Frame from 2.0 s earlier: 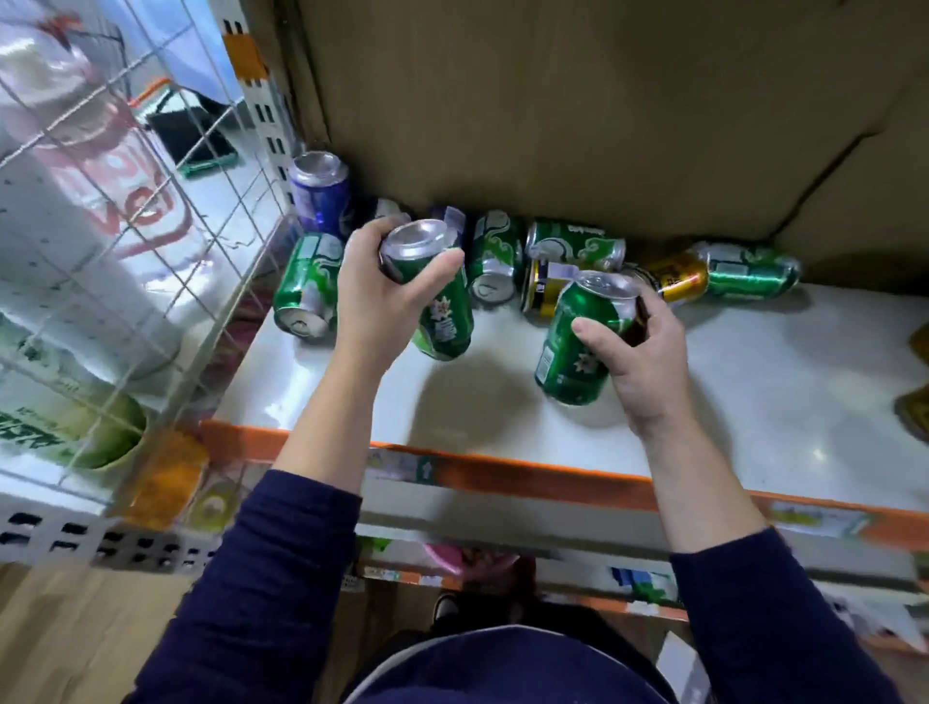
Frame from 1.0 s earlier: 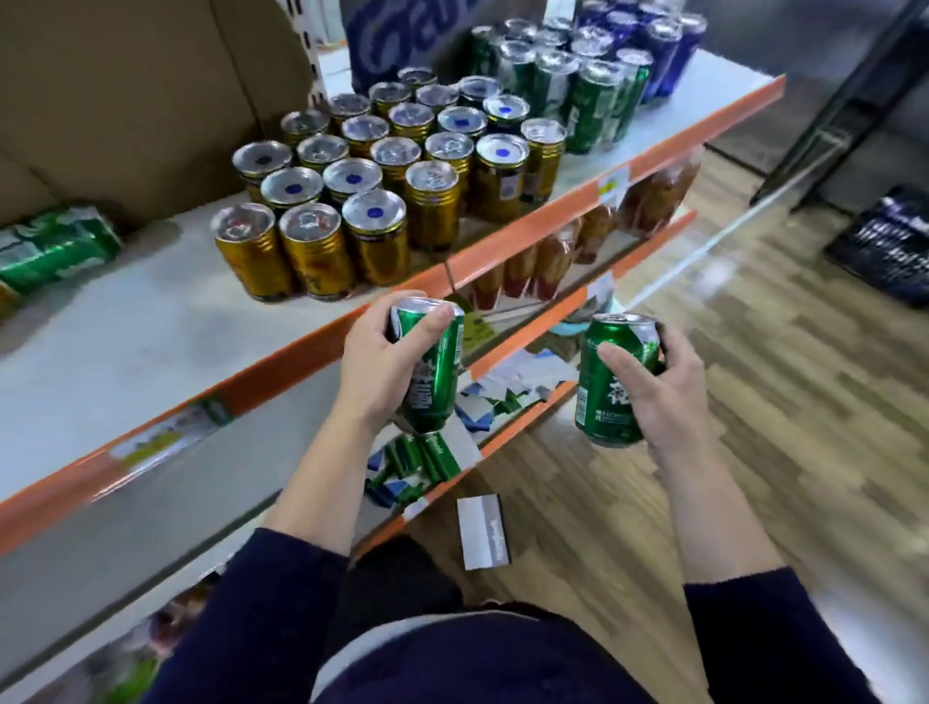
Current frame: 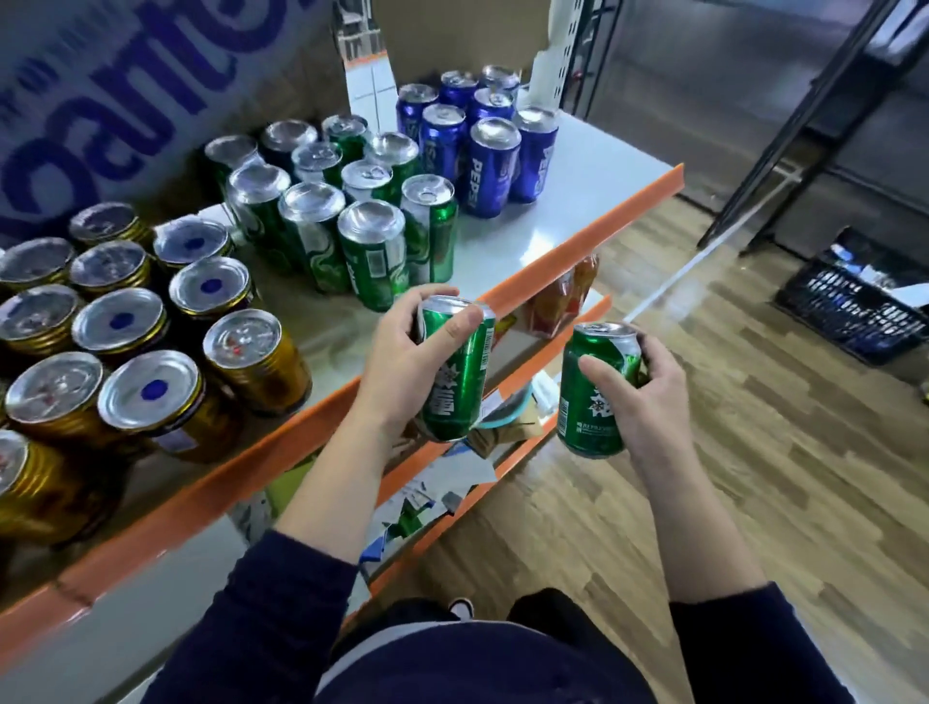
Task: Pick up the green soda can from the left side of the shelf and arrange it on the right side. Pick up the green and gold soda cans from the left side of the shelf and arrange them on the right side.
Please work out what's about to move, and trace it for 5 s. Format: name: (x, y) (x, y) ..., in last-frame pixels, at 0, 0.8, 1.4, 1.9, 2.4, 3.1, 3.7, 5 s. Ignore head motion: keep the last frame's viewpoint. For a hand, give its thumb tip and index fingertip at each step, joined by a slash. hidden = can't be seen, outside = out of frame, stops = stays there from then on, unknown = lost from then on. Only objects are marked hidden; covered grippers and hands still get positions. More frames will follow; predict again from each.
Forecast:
green soda can: (454, 367) (450, 309) (380, 298) (321, 270) (316, 279) (316, 279) hidden hidden
green soda can: (598, 389) (460, 167) (449, 182) (449, 182) (449, 182) (449, 182) hidden hidden
left hand: (477, 309)/(460, 290) (470, 246)/(417, 251) (419, 251)/(342, 245) (354, 245)/(268, 226) (347, 266)/(261, 238) (325, 597)/(276, 608) unknown
right hand: (580, 354)/(595, 324) (447, 177)/(445, 130) (460, 246)/(455, 202) (473, 270)/(464, 246) (477, 274)/(466, 263) (404, 402)/(379, 397) outside unknown

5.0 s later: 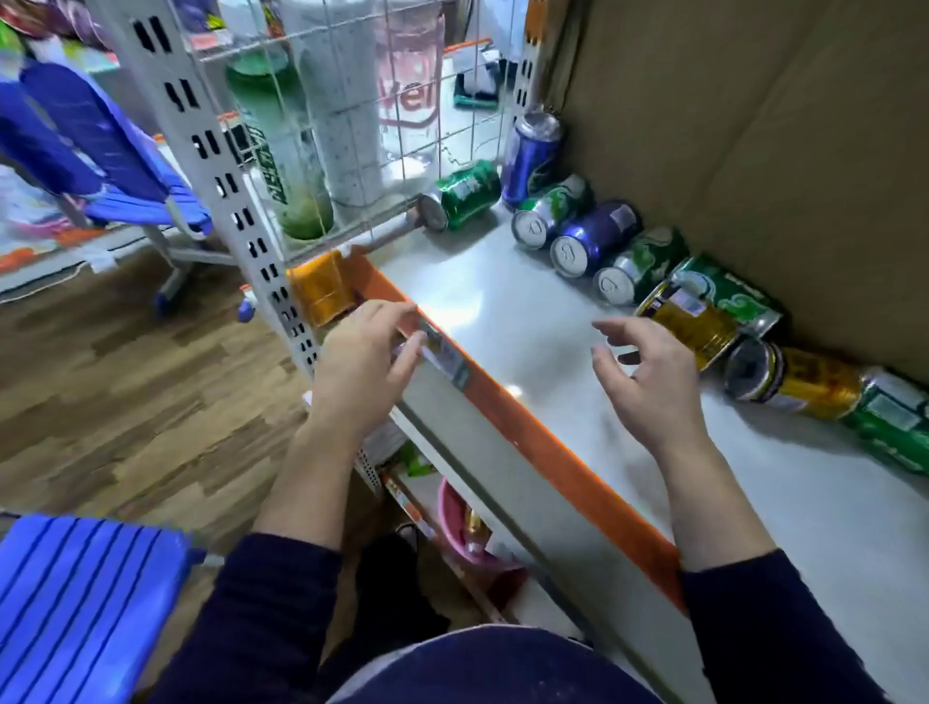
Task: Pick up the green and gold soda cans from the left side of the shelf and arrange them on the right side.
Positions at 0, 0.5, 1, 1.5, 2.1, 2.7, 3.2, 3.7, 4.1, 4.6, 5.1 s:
green soda can: (460, 195) (457, 169) (458, 179) (516, 222) (517, 223) (530, 232) (710, 420) outside outside outside outside
gold soda can: (691, 321) (691, 321) (691, 321) (673, 332) (660, 355) (659, 384) (828, 681) outside outside outside outside
left hand: (421, 326)/(415, 301) (461, 228)/(456, 173) (475, 220)/(463, 166) (552, 251)/(544, 207) (554, 246)/(532, 202) (565, 250)/(559, 224) (779, 453)/(793, 414) outside outside outside outside
right hand: (598, 342)/(592, 321) (597, 290)/(598, 268) (656, 340)/(682, 314) (634, 345)/(699, 312) (620, 347)/(699, 328) (613, 365)/(694, 356) (811, 639)/outside outside outside outside outside

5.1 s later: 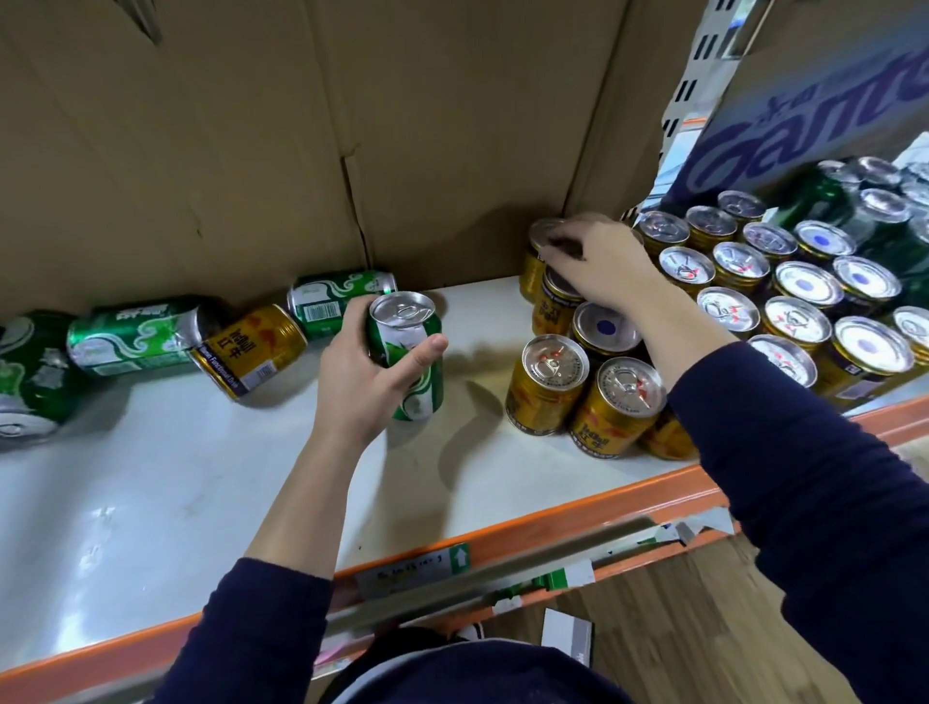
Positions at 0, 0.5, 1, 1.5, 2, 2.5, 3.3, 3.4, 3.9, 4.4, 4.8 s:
green soda can: (406, 353) (553, 278) outside outside outside outside (923, 174) (923, 174) outside outside hidden
left hand: (442, 339)/(401, 304) (630, 248)/(580, 213) outside outside outside outside outside/(906, 141) outside/(906, 138) outside outside outside
right hand: (544, 246)/(545, 234) (720, 290)/(711, 276) outside outside outside outside outside outside outside outside outside

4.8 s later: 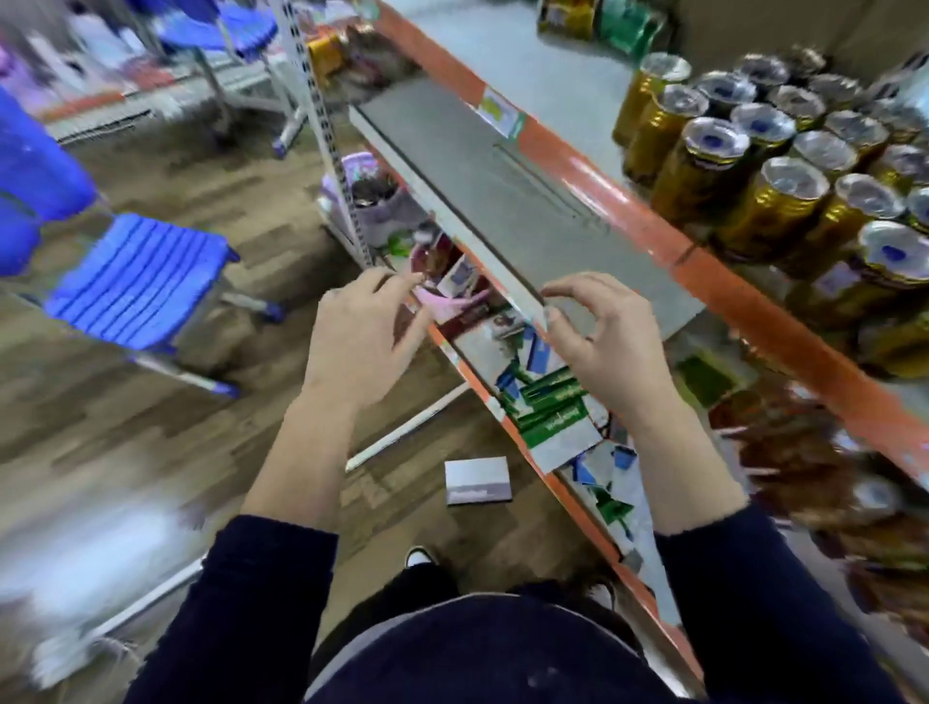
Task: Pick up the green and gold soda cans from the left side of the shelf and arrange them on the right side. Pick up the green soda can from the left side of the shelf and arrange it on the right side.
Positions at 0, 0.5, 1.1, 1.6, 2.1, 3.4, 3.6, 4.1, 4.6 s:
green soda can: hidden hidden outside outside outside outside outside (470, 87) (581, 208)
green soda can: hidden hidden outside outside outside outside outside (504, 154) (603, 300)
left hand: (426, 307)/(416, 279) (305, 206)/(300, 187) (338, 19)/(335, 3) outside outside outside outside (492, 11)/(498, 61) (635, 151)/(633, 193)
right hand: (553, 309)/(544, 294) (405, 185)/(399, 173) (416, 10)/(414, 4) outside outside outside outside (494, 120)/(548, 128) (606, 257)/(675, 305)

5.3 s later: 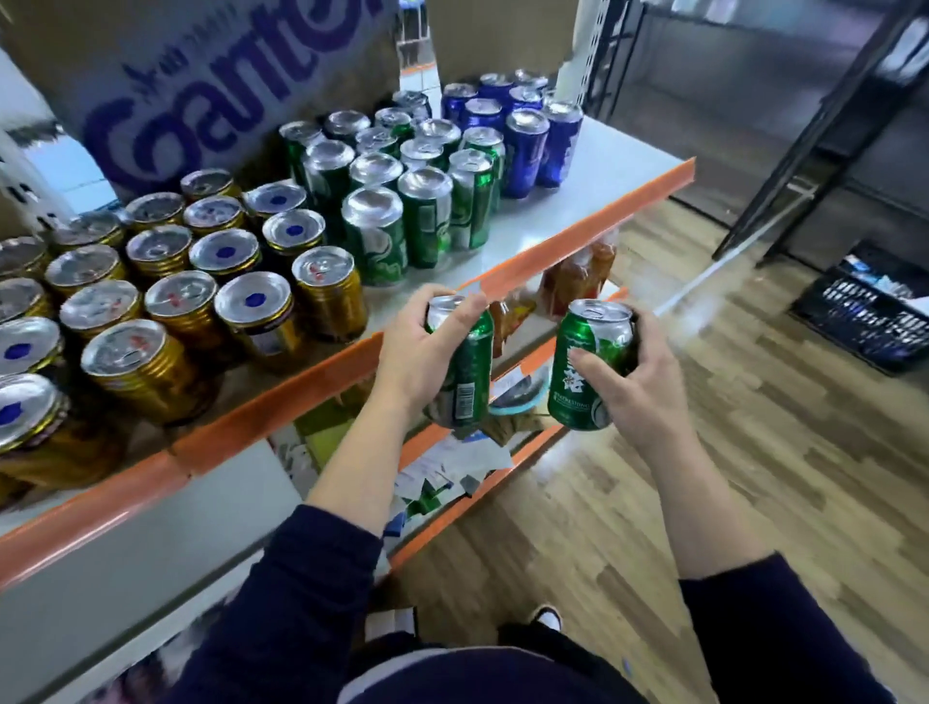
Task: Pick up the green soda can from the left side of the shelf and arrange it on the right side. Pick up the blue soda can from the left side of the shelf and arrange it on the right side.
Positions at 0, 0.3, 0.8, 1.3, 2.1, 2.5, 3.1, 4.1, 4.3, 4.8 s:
green soda can: (460, 360) (510, 287) (489, 225) (483, 210) (474, 211) stops
green soda can: (589, 364) (631, 275) (532, 184) (515, 191) stops
left hand: (486, 295)/(470, 307) (527, 230)/(500, 242) (516, 195)/(474, 195) (508, 190)/(453, 181) (509, 221)/(449, 186) (496, 229)/(439, 197) (404, 426)/(363, 432) outside outside unknown
right hand: (573, 350)/(598, 304) (609, 278)/(629, 228) (516, 197)/(533, 153) (522, 231)/(522, 186) (531, 231)/(525, 187) (545, 222)/(538, 197) (457, 340)/(439, 331) outside outside outside

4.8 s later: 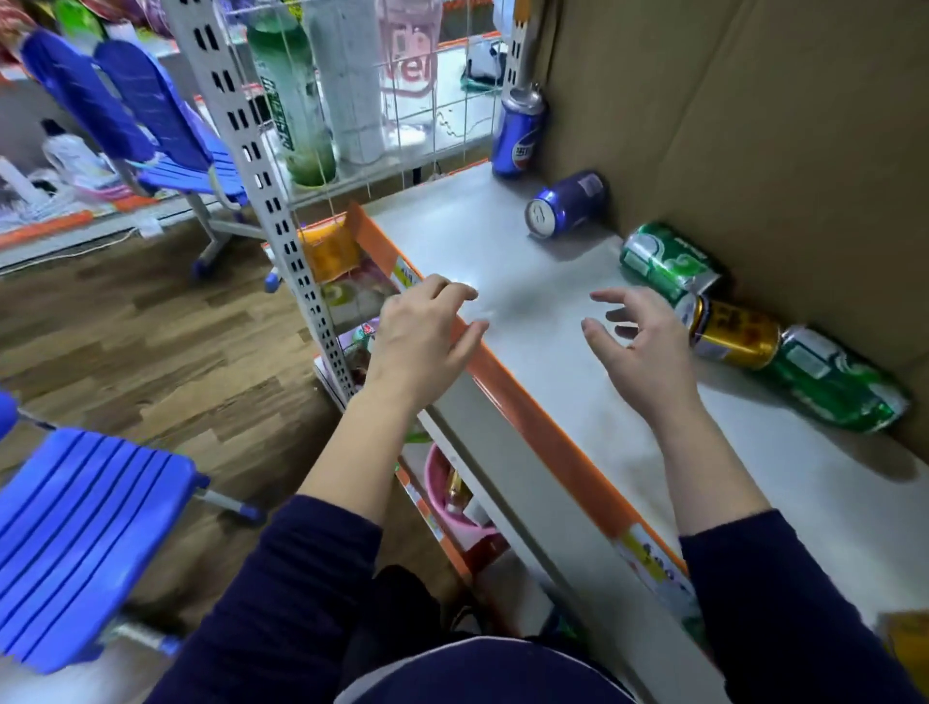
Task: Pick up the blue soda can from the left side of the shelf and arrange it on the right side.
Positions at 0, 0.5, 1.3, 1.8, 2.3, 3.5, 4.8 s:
blue Pepsi can: (518, 132) (518, 132) (522, 133) (528, 181) (676, 391) hidden hidden
blue Pepsi can: (566, 203) (557, 204) (570, 183) (595, 227) (800, 574) hidden hidden
left hand: (480, 314)/(470, 289) (463, 186)/(460, 167) (529, 124)/(515, 97) (541, 155)/(533, 149) (730, 364)/(719, 352) unknown
right hand: (585, 317)/(587, 293) (521, 240)/(530, 194) (545, 165)/(591, 147) (564, 209)/(637, 190) (781, 521)/(928, 563) unknown

